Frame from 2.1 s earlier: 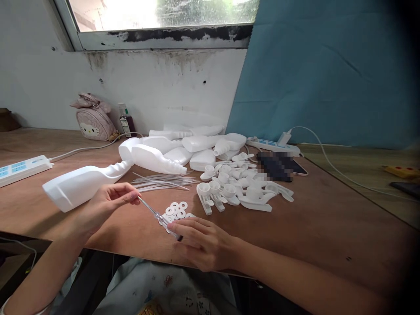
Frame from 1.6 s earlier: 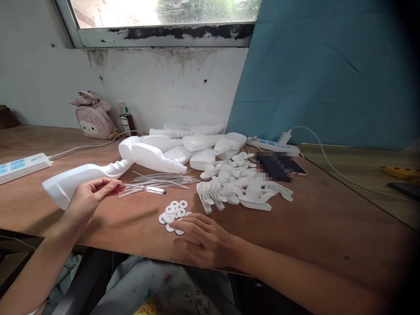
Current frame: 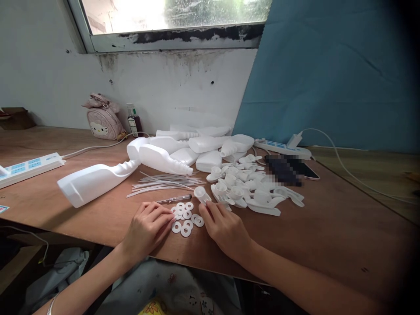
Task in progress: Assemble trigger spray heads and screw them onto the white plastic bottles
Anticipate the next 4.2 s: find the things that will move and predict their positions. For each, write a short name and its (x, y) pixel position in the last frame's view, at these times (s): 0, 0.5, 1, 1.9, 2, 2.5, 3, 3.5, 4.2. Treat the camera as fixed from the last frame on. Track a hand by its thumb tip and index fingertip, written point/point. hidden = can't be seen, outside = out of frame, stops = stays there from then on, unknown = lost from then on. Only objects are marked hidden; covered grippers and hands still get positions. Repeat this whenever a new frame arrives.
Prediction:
white trigger spray head: (205, 197) (179, 223) (181, 227) (177, 227) (177, 226) (178, 242) (178, 243) stops
left hand: (171, 220)/(175, 220) (163, 230)/(170, 230) (165, 225)/(173, 221) (177, 234)/(182, 219) (176, 233)/(181, 217) (180, 256)/(180, 244) (183, 257)/(179, 245) (183, 252)/(179, 242) (181, 252)/(186, 241)
right hand: (207, 208)/(203, 208) (195, 247)/(190, 240) (196, 236)/(195, 244) (196, 232)/(193, 241) (196, 231)/(193, 238) (186, 255)/(183, 245) (186, 252)/(184, 243) (188, 252)/(180, 238) (189, 256)/(185, 246)

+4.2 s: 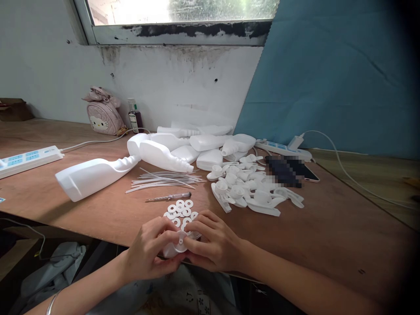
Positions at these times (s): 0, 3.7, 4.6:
white trigger spray head: (178, 243) (185, 235) (186, 235)

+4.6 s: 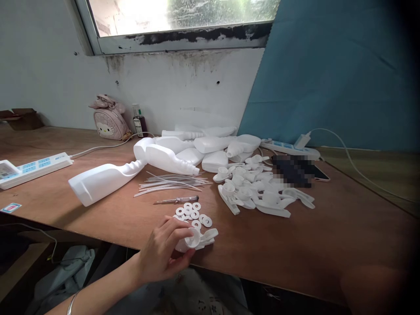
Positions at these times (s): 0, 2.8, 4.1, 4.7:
white trigger spray head: (196, 239) (190, 237) (187, 237) (186, 237)
left hand: (188, 247)/(194, 238) (188, 245)/(192, 227) (188, 245)/(188, 238) (187, 245)/(187, 226)

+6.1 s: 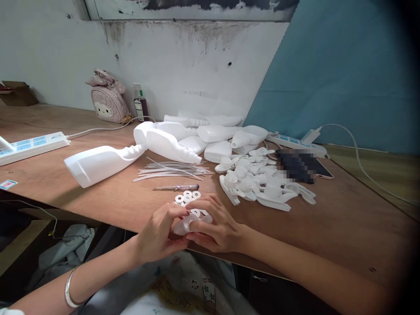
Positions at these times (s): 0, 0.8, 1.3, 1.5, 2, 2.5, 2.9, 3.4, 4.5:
left hand: (185, 233)/(189, 216) (184, 232)/(189, 217) (188, 232)/(192, 226) (188, 232)/(191, 229) (171, 207)/(174, 195) (151, 174)/(153, 167) (162, 169)/(163, 170) (160, 169)/(158, 171) (182, 192)/(178, 187)
right hand: (191, 235)/(189, 226) (188, 231)/(190, 219) (196, 230)/(195, 224) (199, 229)/(196, 226) (195, 230)/(195, 227) (192, 229)/(192, 225) (192, 229)/(192, 226) (192, 229)/(192, 227) (192, 228)/(191, 213)

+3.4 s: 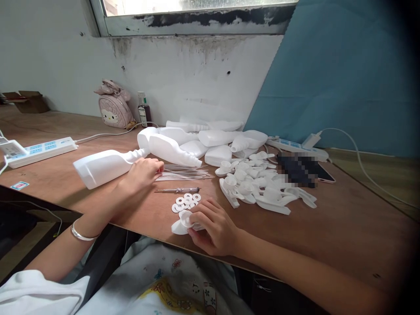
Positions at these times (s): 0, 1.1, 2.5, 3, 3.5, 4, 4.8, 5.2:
thin translucent dip tube: hidden (153, 151) (154, 151) (159, 153) (165, 146) (160, 154) (158, 154) (145, 167)
left hand: (162, 172)/(161, 174) (182, 192)/(178, 188) (181, 191)/(177, 188) (181, 192)/(179, 188) (189, 200)/(186, 194) (190, 212)/(187, 208) (192, 215)/(187, 215) (193, 216)/(190, 218)
right hand: (191, 229)/(192, 227) (192, 228)/(191, 213) (192, 229)/(191, 214) (192, 228)/(191, 213) (191, 229)/(191, 214) (192, 229)/(191, 215) (185, 232)/(190, 219) (186, 231)/(190, 221)

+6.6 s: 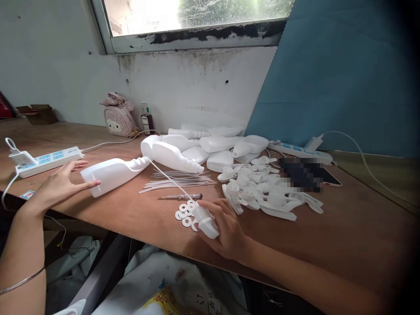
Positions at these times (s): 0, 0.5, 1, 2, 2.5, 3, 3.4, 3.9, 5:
white trigger spray head: (205, 220) (207, 218) (206, 225) (205, 226) (211, 211) (212, 216) (217, 211) (220, 210) (210, 230)
thin translucent dip tube: (171, 179) (171, 182) (164, 187) (171, 192) hidden hidden hidden hidden hidden
white plastic bottle: (113, 174) (98, 170) (99, 170) (111, 175) (155, 188) (156, 188) (155, 181) (152, 176) (139, 195)
left hand: (99, 181)/(88, 162) (72, 165)/(72, 165) (71, 167)/(77, 162) (90, 163)/(94, 161) (128, 170)/(136, 168) (128, 175)/(131, 178) (123, 175)/(125, 172) (116, 179)/(110, 168) (112, 180)/(114, 165)
right hand: (200, 226)/(198, 203) (201, 222)/(200, 203) (201, 230)/(197, 207) (200, 229)/(194, 209) (205, 217)/(204, 200) (202, 218)/(204, 205) (204, 216)/(208, 203) (207, 213)/(211, 201) (201, 229)/(201, 214)

